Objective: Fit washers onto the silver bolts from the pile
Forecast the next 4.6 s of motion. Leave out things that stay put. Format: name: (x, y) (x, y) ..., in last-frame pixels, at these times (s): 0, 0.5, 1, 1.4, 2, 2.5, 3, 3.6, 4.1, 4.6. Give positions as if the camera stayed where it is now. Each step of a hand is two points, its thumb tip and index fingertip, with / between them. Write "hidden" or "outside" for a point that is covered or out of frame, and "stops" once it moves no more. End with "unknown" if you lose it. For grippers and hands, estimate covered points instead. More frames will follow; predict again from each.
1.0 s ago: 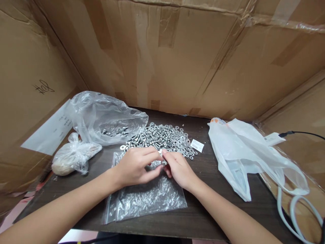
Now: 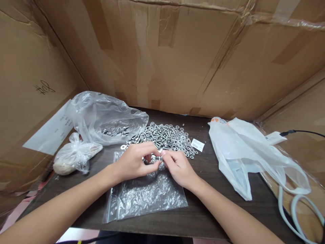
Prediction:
right hand: (162, 151)/(171, 166) (163, 152)/(167, 168) (161, 152)/(162, 164) (161, 150)/(168, 169) (159, 156)/(164, 165) (162, 153)/(164, 161) (162, 154)/(164, 161) (162, 151)/(168, 168) (163, 152)/(168, 164) (158, 156)/(162, 165)

